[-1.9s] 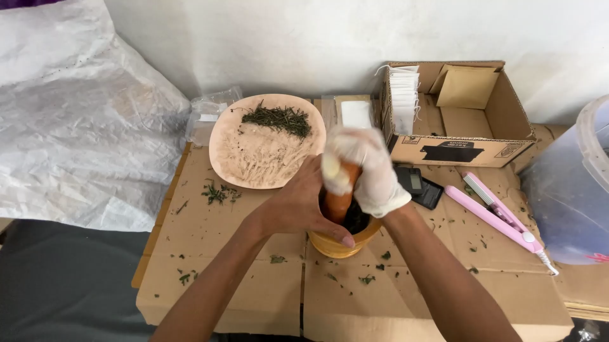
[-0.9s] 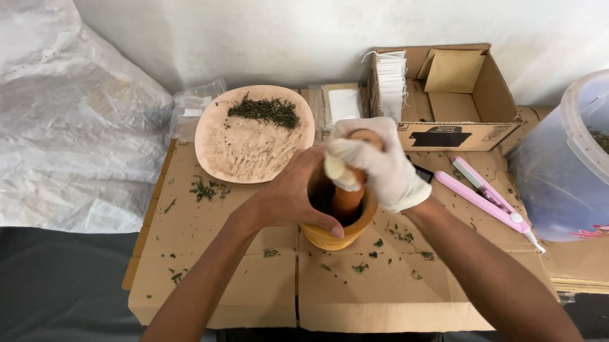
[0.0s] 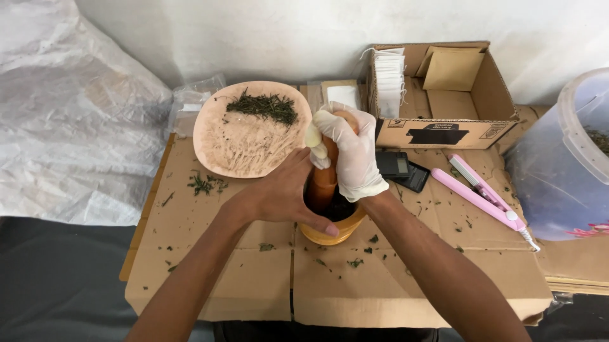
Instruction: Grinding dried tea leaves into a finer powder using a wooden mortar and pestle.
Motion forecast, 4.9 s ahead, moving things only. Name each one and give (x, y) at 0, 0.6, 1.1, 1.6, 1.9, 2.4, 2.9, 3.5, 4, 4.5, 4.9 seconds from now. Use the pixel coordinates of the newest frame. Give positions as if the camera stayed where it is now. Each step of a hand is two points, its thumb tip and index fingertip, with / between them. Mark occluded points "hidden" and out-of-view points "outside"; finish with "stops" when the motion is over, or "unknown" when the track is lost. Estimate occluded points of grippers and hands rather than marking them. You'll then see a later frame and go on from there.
wooden pestle: (327, 163) (336, 163) (347, 175) (333, 171) (347, 169) (328, 169) (324, 159) (311, 170) (339, 173) (318, 163) (339, 175)
left hand: (338, 241)/(338, 157) (332, 241)/(330, 155) (338, 240)/(337, 148) (338, 238)/(339, 151) (340, 241)/(334, 144) (338, 239)/(334, 150) (336, 238)/(334, 153) (337, 233)/(339, 169) (347, 238)/(338, 141) (337, 234)/(339, 169) (351, 237)/(339, 138)
right hand: (314, 118)/(313, 138) (322, 115)/(316, 139) (317, 131)/(321, 155) (326, 122)/(322, 143) (310, 124)/(320, 153) (321, 116)/(315, 141) (289, 128)/(297, 153) (266, 163)/(276, 175) (342, 116)/(332, 148) (279, 138)/(283, 156) (334, 119)/(329, 144)

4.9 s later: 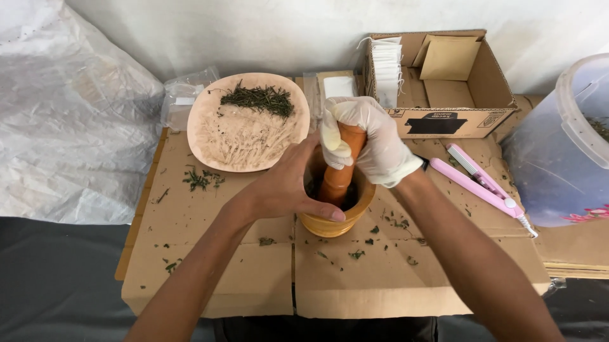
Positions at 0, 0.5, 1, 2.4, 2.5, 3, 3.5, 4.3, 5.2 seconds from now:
wooden pestle: (342, 162) (330, 155) (337, 155) (336, 153) (335, 165) (326, 157) (356, 161) (327, 155) (355, 171)
left hand: (355, 226)/(339, 127) (349, 226)/(333, 138) (354, 228)/(341, 145) (351, 225)/(334, 137) (357, 222)/(343, 134) (348, 227)/(330, 141) (349, 230)/(323, 128) (348, 222)/(330, 145) (338, 241)/(328, 140)
right hand: (335, 105)/(331, 132) (327, 96)/(316, 121) (291, 144)/(290, 154) (326, 98)/(321, 121) (312, 122)/(315, 156) (321, 104)/(314, 131) (347, 123)/(344, 157) (310, 80)/(315, 124) (326, 153)/(331, 159)

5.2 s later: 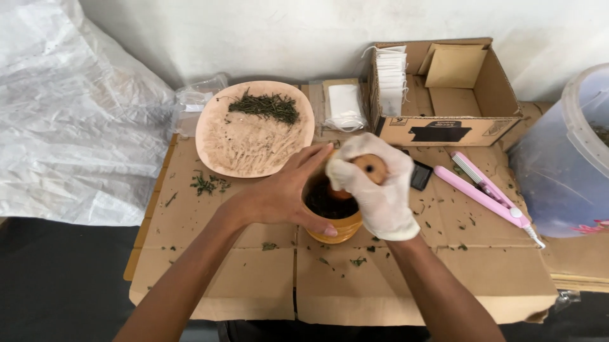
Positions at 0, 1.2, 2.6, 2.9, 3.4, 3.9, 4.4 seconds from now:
wooden pestle: (355, 178) (345, 163) (374, 189) (373, 187) (365, 176) (343, 165) (335, 171)
left hand: (337, 246)/(332, 147) (355, 239)/(350, 155) (354, 244)/(352, 148) (352, 243)/(353, 149) (350, 232)/(355, 146) (351, 240)/(349, 155) (348, 235)/(351, 170)
right hand: (326, 160)/(332, 166) (354, 98)/(350, 125) (376, 191)/(372, 192) (396, 178)/(383, 192) (395, 152)/(410, 166) (345, 119)/(352, 141) (297, 161)/(297, 162)

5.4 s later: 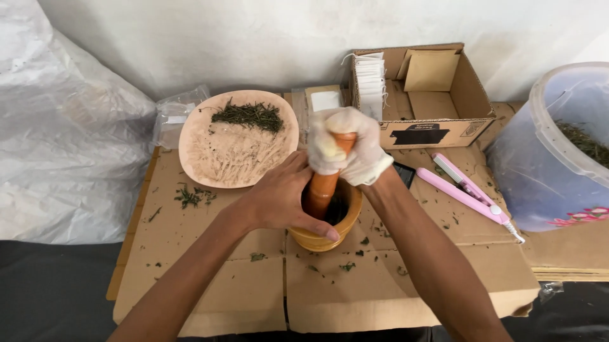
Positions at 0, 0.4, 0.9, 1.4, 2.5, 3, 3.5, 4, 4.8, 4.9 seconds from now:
wooden pestle: (328, 173) (304, 194) (334, 188) (336, 166) (328, 179) (327, 172) (307, 178) (324, 191) (323, 171) (337, 169)
left hand: (338, 244)/(334, 164) (337, 242)/(334, 171) (340, 246)/(338, 164) (339, 243)/(333, 159) (345, 245)/(340, 174) (342, 244)/(333, 159) (335, 237)/(328, 178) (329, 222)/(317, 191) (338, 239)/(314, 148) (333, 235)/(298, 155)
right hand: (332, 119)/(337, 152) (265, 192)/(274, 207) (305, 161)/(303, 179) (356, 107)/(347, 125) (303, 152)/(302, 171) (328, 125)/(331, 153) (274, 177)/(273, 190) (290, 177)/(293, 184) (295, 131)/(291, 145) (321, 121)/(315, 140)

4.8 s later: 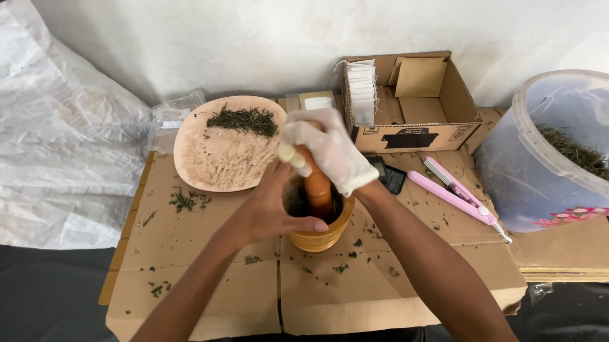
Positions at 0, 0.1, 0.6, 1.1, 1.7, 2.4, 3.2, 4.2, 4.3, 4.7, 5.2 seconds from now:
wooden pestle: (313, 173) (326, 171) (309, 193) (303, 183) (342, 187) (312, 178) (320, 172) (337, 173) (336, 171) (336, 180) (334, 170)
left hand: (329, 239)/(305, 152) (325, 236)/(289, 158) (343, 239)/(265, 174) (343, 241)/(272, 179) (307, 254)/(318, 148) (329, 247)/(315, 171) (303, 246)/(327, 164) (319, 250)/(324, 158) (320, 249)/(323, 158) (321, 250)/(319, 161) (322, 249)/(321, 162)
right hand: (284, 135)/(281, 149) (309, 125)/(305, 143) (281, 193)/(281, 205) (270, 167)/(277, 186) (341, 147)/(335, 164) (309, 134)/(303, 149) (325, 130)/(315, 153) (366, 123)/(355, 148) (374, 112)/(356, 133) (330, 143)/(344, 169) (362, 121)/(351, 134)

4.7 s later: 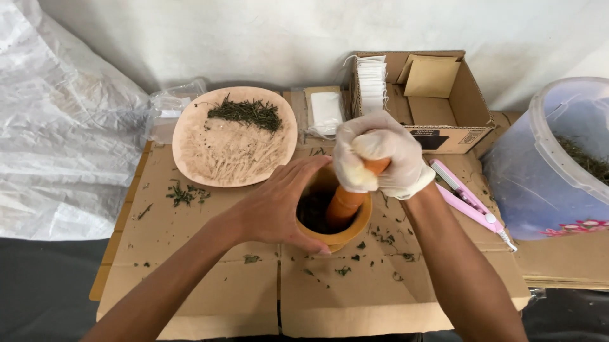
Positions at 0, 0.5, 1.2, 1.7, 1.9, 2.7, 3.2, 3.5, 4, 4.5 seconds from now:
wooden pestle: (356, 185) (348, 172) (300, 188) (330, 178) (328, 182) (319, 187) (338, 184) (366, 189) (352, 175) (339, 182)
left hand: (328, 254)/(330, 161) (330, 254)/(332, 162) (333, 260)/(327, 195) (336, 261)/(330, 168) (338, 264)/(328, 165) (339, 255)/(331, 175) (355, 261)/(327, 167) (331, 278)/(340, 159) (328, 264)/(336, 156) (330, 263)/(331, 163)
right hand: (352, 146)/(364, 174) (381, 122)/(369, 134) (263, 183)/(266, 197) (336, 120)/(320, 147) (319, 118)/(306, 139) (287, 159)/(284, 175) (337, 119)/(329, 149) (366, 123)/(348, 152) (371, 124)/(351, 146) (332, 118)/(326, 143)

